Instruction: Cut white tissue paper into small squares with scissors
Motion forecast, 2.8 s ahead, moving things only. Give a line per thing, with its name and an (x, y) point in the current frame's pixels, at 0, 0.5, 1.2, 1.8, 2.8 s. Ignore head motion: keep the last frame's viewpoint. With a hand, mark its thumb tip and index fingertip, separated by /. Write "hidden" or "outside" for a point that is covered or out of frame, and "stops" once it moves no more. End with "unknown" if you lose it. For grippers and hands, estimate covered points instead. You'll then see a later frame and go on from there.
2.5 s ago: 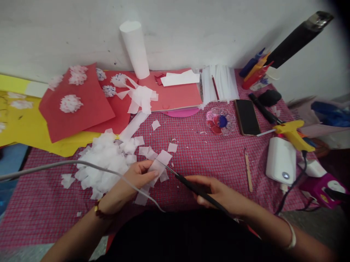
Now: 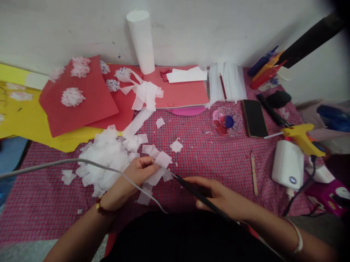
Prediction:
black-handled scissors: (195, 192) (192, 185) (195, 189) (191, 188) (211, 169)
white tissue paper strip: (160, 165) (158, 169) (156, 165) (159, 169) (135, 162)
left hand: (163, 166)/(160, 170) (163, 170)/(160, 170) (157, 173)/(161, 155) (159, 177)/(165, 160) (135, 163)/(135, 165)
right hand: (192, 207)/(178, 184) (193, 198)/(182, 184) (199, 209)/(183, 188) (195, 202)/(182, 188) (235, 180)/(198, 176)

